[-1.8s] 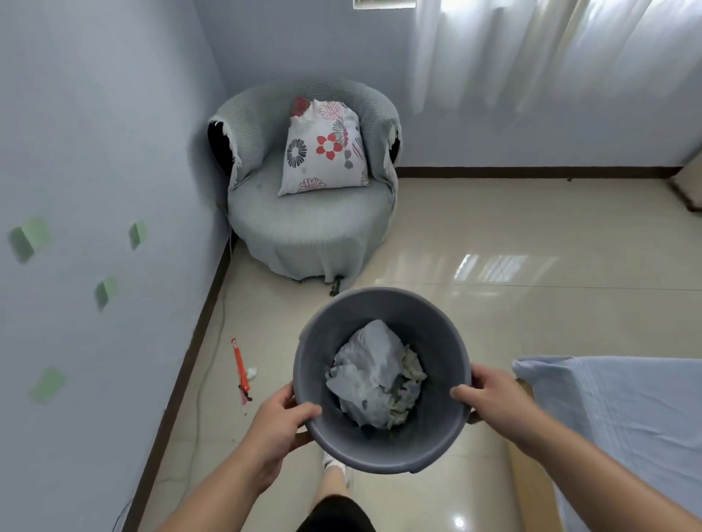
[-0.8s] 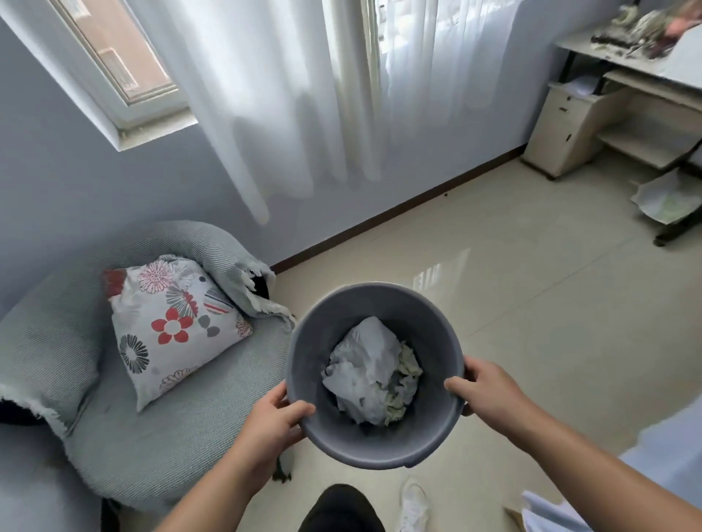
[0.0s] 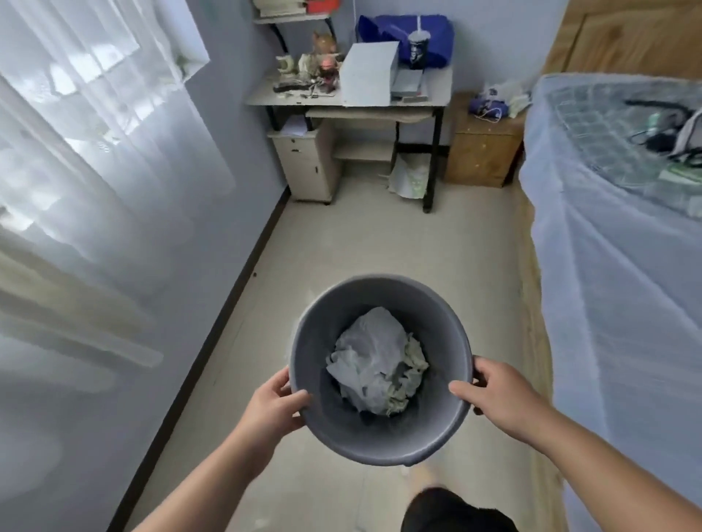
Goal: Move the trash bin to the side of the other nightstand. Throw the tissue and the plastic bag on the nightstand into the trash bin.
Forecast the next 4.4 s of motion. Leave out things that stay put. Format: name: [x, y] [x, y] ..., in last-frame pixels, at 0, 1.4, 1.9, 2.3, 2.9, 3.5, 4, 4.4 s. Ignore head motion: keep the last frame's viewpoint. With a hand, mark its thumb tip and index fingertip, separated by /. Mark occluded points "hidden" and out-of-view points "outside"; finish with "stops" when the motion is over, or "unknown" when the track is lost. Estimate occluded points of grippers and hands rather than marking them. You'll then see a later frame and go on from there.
gray trash bin: [381, 370] [494, 110] [520, 50] [512, 59] [488, 127] [476, 162] stops
left hand: [313, 405]/[321, 372] [452, 116]/[459, 114] [481, 69]/[485, 69] [479, 73]/[486, 66] [464, 140]/[466, 138] [454, 173]/[455, 170] [457, 167]/[445, 170] [487, 111]/[488, 112]
right hand: [453, 387]/[450, 383] [528, 137]/[525, 137] [554, 61]/[551, 62] [542, 76]/[538, 74] [514, 141]/[513, 136] [495, 175]/[491, 173] [494, 165]/[499, 165] [513, 114]/[509, 104]

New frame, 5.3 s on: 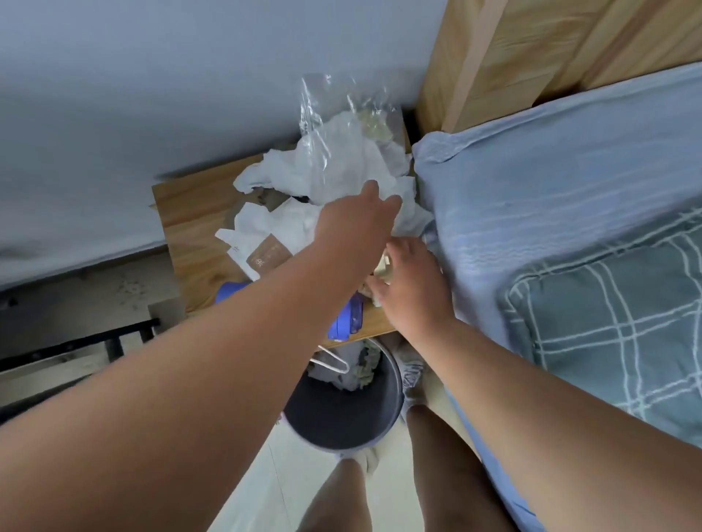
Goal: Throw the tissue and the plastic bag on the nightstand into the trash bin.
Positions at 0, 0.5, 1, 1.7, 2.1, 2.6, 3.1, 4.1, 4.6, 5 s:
white tissue: [356, 181] [347, 165] [298, 349] [318, 422] hidden hidden hidden hidden hidden hidden
pale yellow tissue: [383, 263] [386, 246] [390, 347] [357, 400] hidden hidden hidden hidden hidden hidden
white tissue: hidden hidden hidden hidden hidden [333, 170] [332, 183] [286, 417] [323, 421] hidden
white tissue: hidden hidden [387, 223] [387, 223] [387, 223] [387, 223] [370, 241] [401, 345] [362, 407] hidden
left hand: [360, 225]/[384, 195] [357, 180]/[358, 180] [267, 366]/[285, 390] [311, 422]/[318, 429] [332, 410]/[342, 417] [329, 192]/[324, 172] [322, 171]/[319, 165] [272, 448]/[283, 451] [319, 432]/[320, 431] [316, 419]/[315, 415]
right hand: [369, 275]/[381, 251] [384, 266]/[398, 255] [387, 380]/[389, 363] [355, 404]/[377, 389] [386, 374]/[383, 368] [383, 227]/[396, 191] [385, 231]/[382, 223] [443, 360]/[428, 375] [378, 411]/[382, 427] [372, 396]/[367, 397]

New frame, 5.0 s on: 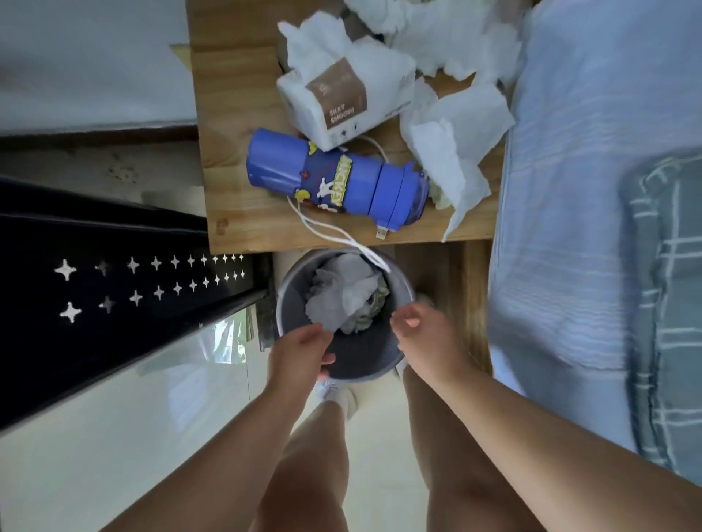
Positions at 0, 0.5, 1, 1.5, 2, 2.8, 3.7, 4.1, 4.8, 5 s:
white tissue: [450, 170] [450, 170] [512, 147] [539, 253] [496, 248] [372, 320] hidden hidden hidden hidden
white tissue: [474, 117] [474, 117] [474, 117] [489, 127] [458, 111] [328, 330] hidden hidden hidden hidden
small yellowish tissue scrap: [441, 194] [441, 194] [441, 194] [441, 194] [441, 194] [441, 194] [441, 194] [466, 194] [471, 248] [469, 254]
small white tissue: hidden hidden hidden hidden [475, 111] [475, 111] [475, 111] [475, 111] [490, 116] [512, 154]
left hand: [328, 331]/[328, 326] [436, 138]/[455, 154] [440, 85]/[451, 100] [457, 140]/[496, 75] [432, 102]/[446, 143] [320, 337]/[315, 336] [458, 147]/[470, 145] [444, 23]/[446, 14] [462, 158]/[491, 142] [481, 175]/[498, 172]
right hand: [395, 318]/[390, 319] [441, 172]/[470, 142] [535, 157]/[553, 195] [590, 261]/[579, 304] [526, 257]/[559, 297] [369, 319]/[363, 317] [432, 197]/[427, 137] [460, 198]/[459, 192] [460, 248]/[458, 248] [460, 256]/[459, 258]

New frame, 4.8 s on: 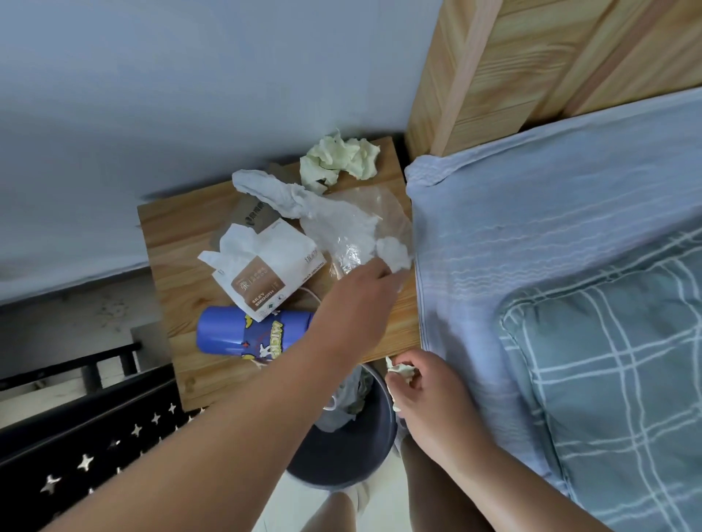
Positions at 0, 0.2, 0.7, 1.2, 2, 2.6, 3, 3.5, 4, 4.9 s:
small yellowish tissue scrap: [400, 372] [395, 384] [384, 435] [334, 432] hidden hidden hidden hidden hidden hidden
small white tissue: [393, 253] [406, 299] [326, 461] hidden hidden hidden hidden hidden hidden hidden
clear plastic bag: [367, 228] [367, 228] [367, 228] [367, 228] [377, 234] [396, 253] [451, 317] [403, 384] [355, 443] [359, 390]
white tissue: [340, 225] [340, 225] [340, 225] [340, 225] [340, 225] [340, 225] [339, 215] [358, 441] [310, 461] hidden
left hand: [378, 292]/[399, 274] [385, 322]/[398, 317] [313, 467]/[315, 456] [300, 457]/[291, 439] [353, 355]/[359, 367] [344, 207]/[357, 200] [371, 246]/[378, 238] [333, 412]/[345, 400] [285, 451]/[286, 444] [232, 418]/[251, 424]
right hand: [392, 372]/[390, 373] [390, 386]/[389, 388] [378, 433]/[374, 438] [347, 432]/[354, 411] [357, 272]/[368, 225] [417, 270]/[416, 266] [466, 349]/[465, 351] [416, 413]/[405, 428] [364, 458]/[354, 467] [380, 400]/[373, 385]

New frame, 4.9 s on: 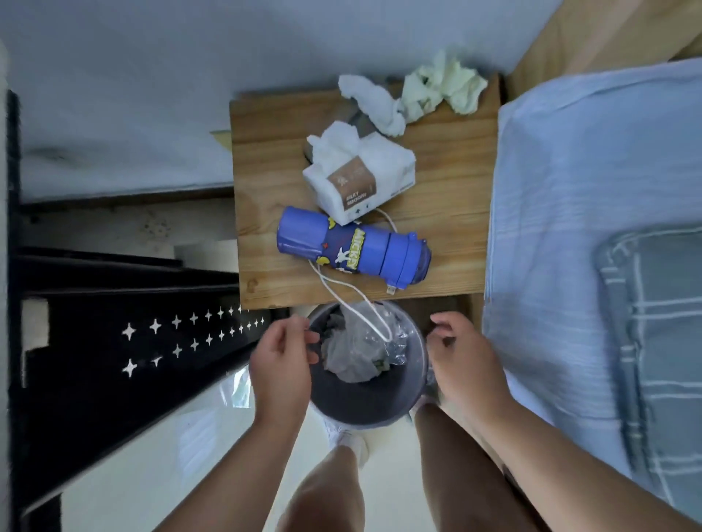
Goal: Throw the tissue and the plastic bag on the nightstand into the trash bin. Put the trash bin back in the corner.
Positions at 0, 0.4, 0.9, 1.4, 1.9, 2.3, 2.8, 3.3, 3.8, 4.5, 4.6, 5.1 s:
gray trash bin: [365, 363] [365, 363] [365, 363] [365, 363] [365, 363] [365, 363] [365, 363] [360, 362] [363, 425] hidden hidden hidden
twisted white tissue: [372, 103] [372, 103] [391, 112] [404, 103] [385, 216] [348, 386] [339, 371] hidden hidden hidden hidden hidden
crumpled pale green tissue: [443, 88] [443, 88] [422, 97] [431, 144] [468, 257] [436, 369] [377, 374] [407, 418] stops
left hand: [297, 317]/[313, 327] [379, 111]/[383, 127] [381, 115]/[381, 79] [393, 99]/[386, 97] [396, 214]/[383, 223] [347, 377]/[353, 396] [339, 382]/[346, 393] [314, 365]/[304, 357] [294, 457]/[300, 424] unknown
right hand: [437, 334]/[430, 321] [472, 143]/[466, 123] [444, 126]/[434, 85] [456, 142]/[464, 129] [464, 263]/[479, 244] [428, 378]/[432, 374] [379, 392]/[393, 375] [403, 367]/[412, 360] [437, 430]/[428, 419] unknown

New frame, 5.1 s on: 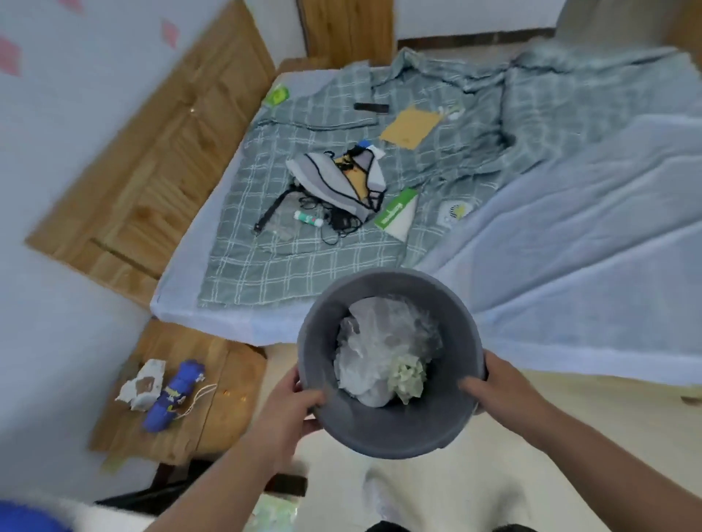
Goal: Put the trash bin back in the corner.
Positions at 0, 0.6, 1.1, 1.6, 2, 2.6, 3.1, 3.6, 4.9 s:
gray trash bin: [391, 362] outside outside outside outside outside outside outside outside
left hand: [327, 407]/[329, 368] outside outside outside outside outside outside outside outside
right hand: [465, 387]/[455, 371] outside outside outside outside outside outside outside outside

